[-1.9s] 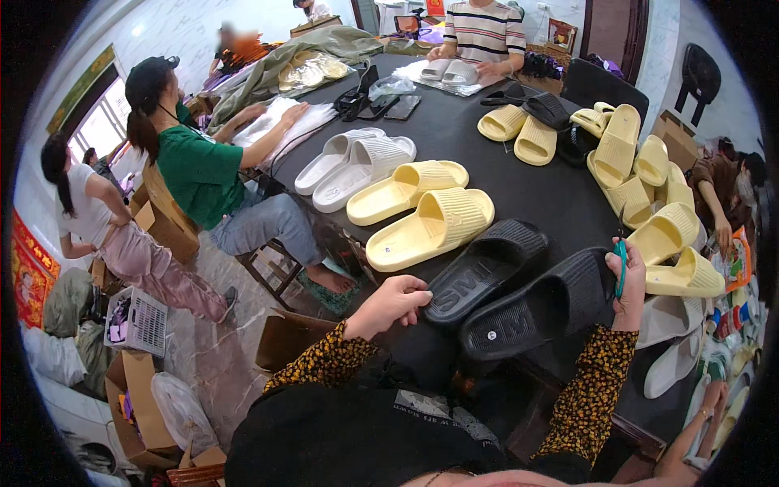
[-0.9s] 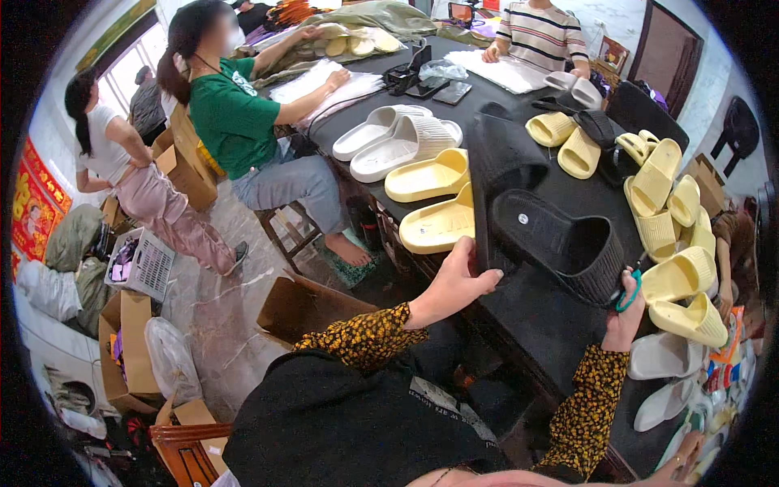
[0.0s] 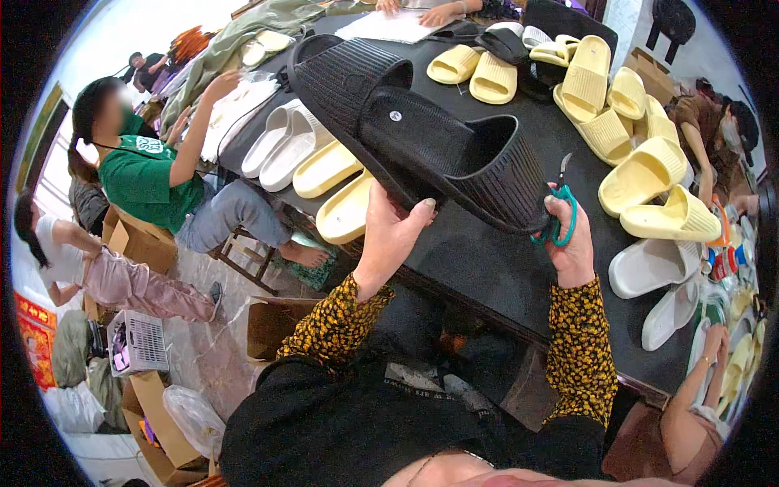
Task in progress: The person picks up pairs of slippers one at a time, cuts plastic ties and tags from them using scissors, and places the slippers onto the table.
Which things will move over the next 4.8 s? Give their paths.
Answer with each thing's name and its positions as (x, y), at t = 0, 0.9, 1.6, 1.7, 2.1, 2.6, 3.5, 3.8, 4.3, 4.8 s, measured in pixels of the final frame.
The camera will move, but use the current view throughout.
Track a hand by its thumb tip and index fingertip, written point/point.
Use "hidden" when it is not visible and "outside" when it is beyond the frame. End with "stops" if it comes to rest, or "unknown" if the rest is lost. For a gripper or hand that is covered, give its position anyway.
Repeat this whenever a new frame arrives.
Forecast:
teal-handled scissors: (559, 205) (556, 209) (541, 207) (536, 204) (539, 201) (548, 197) (559, 191) (556, 195) (551, 201) (547, 194)
black slipper: (349, 103) (413, 102) (444, 109) (444, 112) (472, 101) (672, 218) (675, 324) stops
black slipper with size sticker: (460, 158) (501, 152) (487, 164) (483, 161) (474, 149) (601, 292) (649, 303) stops
yellow slipper: (326, 168) (326, 168) (326, 168) (326, 168) (326, 168) (326, 168) (326, 168) (326, 168) (363, 145) (410, 157)
yellow slipper with size sticker: (346, 209) (346, 209) (346, 209) (346, 209) (346, 209) (346, 209) (346, 209) (346, 209) (400, 187) (443, 209)
left hand: (430, 201)/(407, 178) (494, 201)/(471, 161) (470, 187)/(470, 185) (461, 186)/(462, 182) (447, 163)/(452, 155) (572, 294)/(578, 241) (651, 277)/(640, 265) (611, 233)/(620, 207) (372, 168)/(367, 160) (422, 174)/(422, 174)
right hand: (551, 197)/(548, 185) (551, 198)/(544, 193) (528, 198)/(534, 183) (519, 197)/(526, 182) (533, 187)/(525, 189) (564, 182)/(549, 183) (553, 173)/(541, 180) (568, 182)/(563, 182) (544, 188)/(535, 189) (549, 184)/(535, 180)

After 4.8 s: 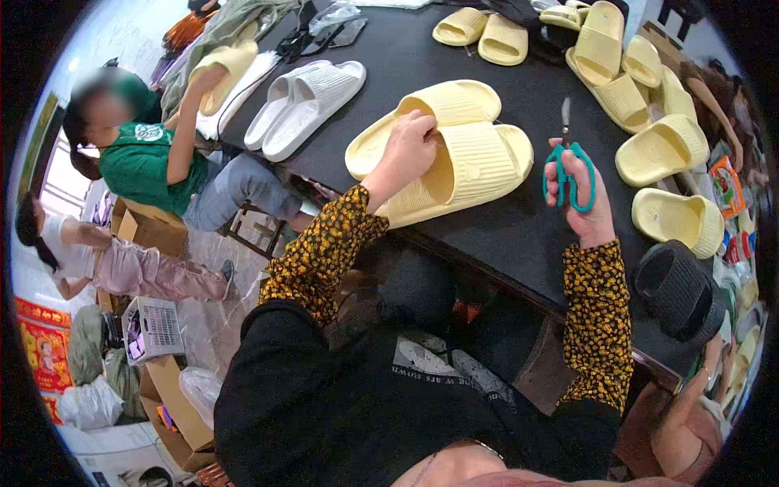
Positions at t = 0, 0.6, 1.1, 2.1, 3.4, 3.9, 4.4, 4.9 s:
teal-handled scissors: (567, 161) (571, 166) (572, 166) (582, 164) (464, 376) (442, 382) (453, 374) (522, 352)
yellow slipper: (420, 119) (454, 140) (454, 140) (454, 145) (372, 256) (382, 267) (382, 269) (404, 262)
yellow slipper with size sticker: (456, 173) (473, 202) (473, 202) (485, 215) (415, 323) (430, 326) (432, 325) (440, 326)
left hand: (433, 137)/(434, 138) (442, 159)/(440, 165) (461, 166)/(468, 144) (452, 179)/(458, 171) (371, 300)/(373, 289) (382, 315)/(393, 309) (380, 315)/(391, 308) (391, 300)/(401, 284)
right hand: (569, 149)/(554, 145) (569, 156)/(555, 149) (568, 153)/(555, 149) (574, 155)/(561, 146) (446, 382)/(468, 353) (441, 394)/(421, 365) (446, 381)/(434, 359) (501, 349)/(534, 333)

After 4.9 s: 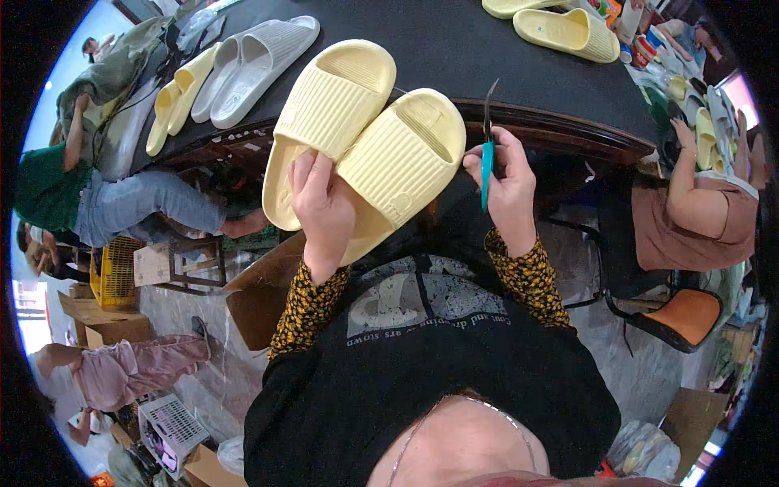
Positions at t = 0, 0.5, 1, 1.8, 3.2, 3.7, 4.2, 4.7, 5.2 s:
teal-handled scissors: (488, 152) (509, 117) (530, 113) (516, 52) (436, 82) (449, 78) (467, 58) (479, 57) (521, 38)
yellow slipper: (329, 122) (391, 65) (392, 52) (393, 43) (386, 34) (383, 36) (377, 48) stops
yellow slipper with size sticker: (396, 168) (422, 139) (445, 130) (442, 87) (452, 92) stops
thin plastic tie: hidden (453, 64) (457, 48) hidden (434, 21) (411, 5) (312, 47) (234, 262) hidden
left hand: (336, 172)/(336, 142) (376, 112)/(373, 69) (382, 54)/(387, 31) (369, 39)/(362, 15) (394, 36)/(398, 44) (393, 34)/(398, 41) (295, 61)/(307, 61) (252, 267)/(249, 273) (261, 201)/(254, 193)
right hand: (467, 160)/(487, 131) (492, 113)/(501, 100) (512, 109)/(524, 98) (499, 46)/(504, 41) (433, 72)/(417, 81) (438, 72)/(430, 75) (458, 65)/(455, 50) (470, 66)/(466, 51) (511, 44)/(517, 25)

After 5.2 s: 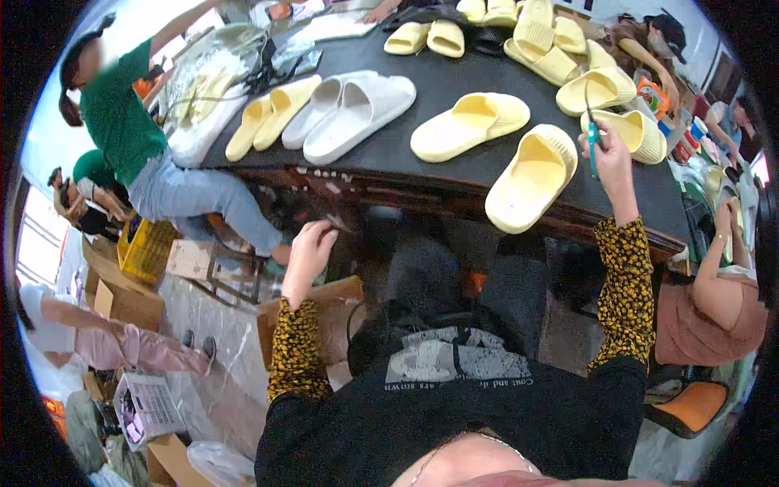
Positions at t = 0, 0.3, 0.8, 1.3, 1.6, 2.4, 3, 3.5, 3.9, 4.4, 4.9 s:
teal-handled scissors: (592, 131) (577, 138) (562, 140) (560, 150) (571, 156) (559, 255) (602, 232) (702, 195) (685, 174) (564, 142) (548, 134)
yellow slipper: (470, 124) (470, 124) (475, 140) (469, 188) (466, 191) (408, 175) (499, 107) (634, 141) (606, 137) stops
yellow slipper with size sticker: (532, 177) (532, 177) (528, 188) (536, 211) (541, 205) (504, 225) (564, 177) (668, 158) (647, 152) stops
left hand: (333, 235)/(327, 225) (415, 139)/(408, 129) (455, 156)/(434, 134) (446, 228)/(439, 207) (445, 242)/(449, 227) (468, 243)/(444, 215) (522, 230)/(511, 187) (479, 235)/(475, 228) (426, 203)/(422, 196) (439, 201)/(434, 198) (427, 212)/(424, 210)
right hand: (583, 137)/(589, 119) (565, 141)/(577, 125) (553, 148)/(561, 130) (550, 160)/(555, 136) (556, 164)/(560, 139) (549, 250)/(554, 234) (599, 219)/(593, 209) (703, 205)/(701, 198) (687, 168)/(693, 160) (563, 148)/(562, 122) (547, 141)/(545, 117)

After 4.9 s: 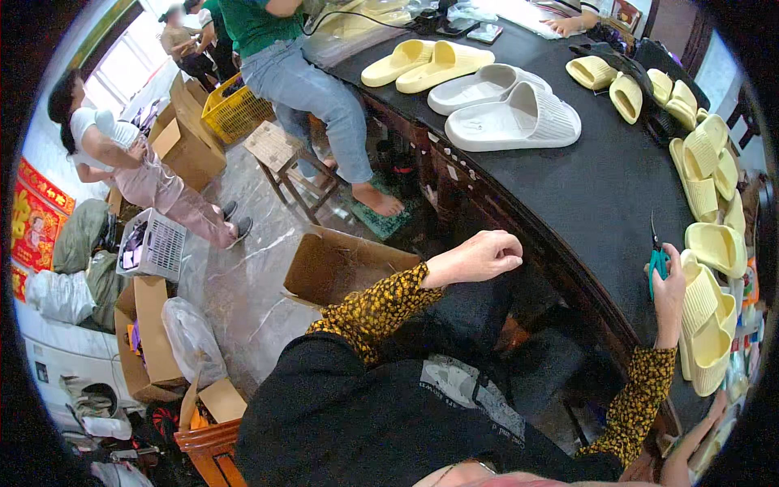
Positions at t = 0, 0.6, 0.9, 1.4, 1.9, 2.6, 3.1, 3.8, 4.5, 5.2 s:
teal-handled scissors: (656, 262) (638, 198) (620, 205) (631, 204) (630, 227) (641, 240) (651, 233) (653, 240) (669, 218) (640, 235)
pair of light gray slippers: (505, 110) (505, 110) (505, 110) (548, 151) (561, 198) (570, 205) (595, 228) (607, 249) (604, 255) (582, 218)
left hand: (519, 262)/(516, 256) (483, 142)/(484, 120) (476, 94)/(467, 74) (536, 124)/(532, 122) (538, 193)/(537, 187) (542, 206)/(550, 192) (569, 237)/(583, 224) (580, 271)/(600, 258) (573, 271)/(591, 259) (552, 219)/(557, 208)
right hand: (652, 267)/(665, 244) (632, 205)/(639, 180) (610, 212)/(616, 189) (621, 205)/(630, 189) (619, 243)/(627, 209) (634, 251)/(640, 227) (647, 241)/(653, 217) (649, 245)/(651, 222) (664, 214)/(669, 203) (637, 244)/(642, 223)

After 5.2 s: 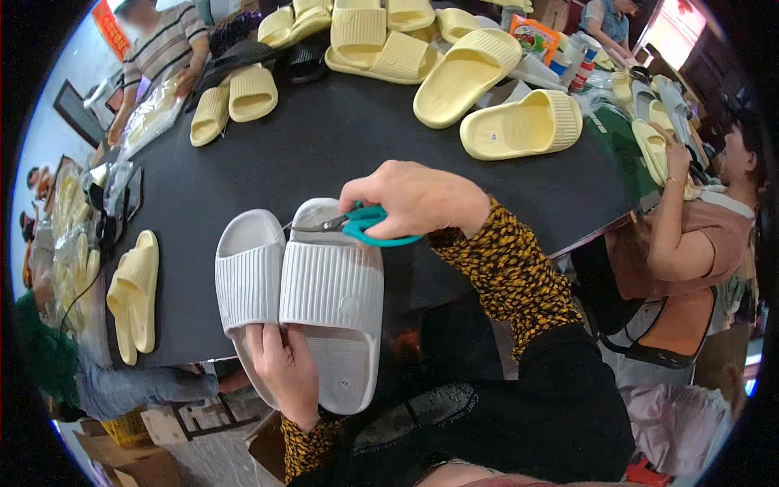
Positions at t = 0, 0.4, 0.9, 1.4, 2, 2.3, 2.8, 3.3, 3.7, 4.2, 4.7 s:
teal-handled scissors: (359, 224) (342, 154) (340, 160) (338, 165) (362, 184) (348, 189) (340, 183) (339, 177) (328, 199) (340, 240) (354, 224)
pair of light gray slippers: (299, 296) (308, 289) (440, 149) (496, 111) stops
pair of yellow slippers: (133, 293) (133, 293) (133, 293) (133, 293) (145, 276) (137, 295) (234, 211) (241, 196) (207, 248) (245, 299) (267, 300)
left hand: (286, 332)/(277, 320) (277, 328)/(269, 310) (353, 123)/(355, 133) (486, 106)/(469, 100) (120, 293)/(113, 300) (134, 269)/(131, 276) (217, 200)/(207, 208) (237, 181)/(227, 186) (193, 267)/(187, 255) (240, 327)/(222, 306) (264, 330)/(248, 308)
right hand: (365, 238)/(348, 208) (336, 173)/(340, 148) (329, 201)/(312, 181) (357, 174)/(345, 159) (345, 200)/(349, 175) (349, 200)/(353, 174) (336, 198)/(337, 172) (335, 189)/(340, 164) (327, 216)/(319, 179) (344, 261)/(323, 227) (360, 245)/(335, 213)

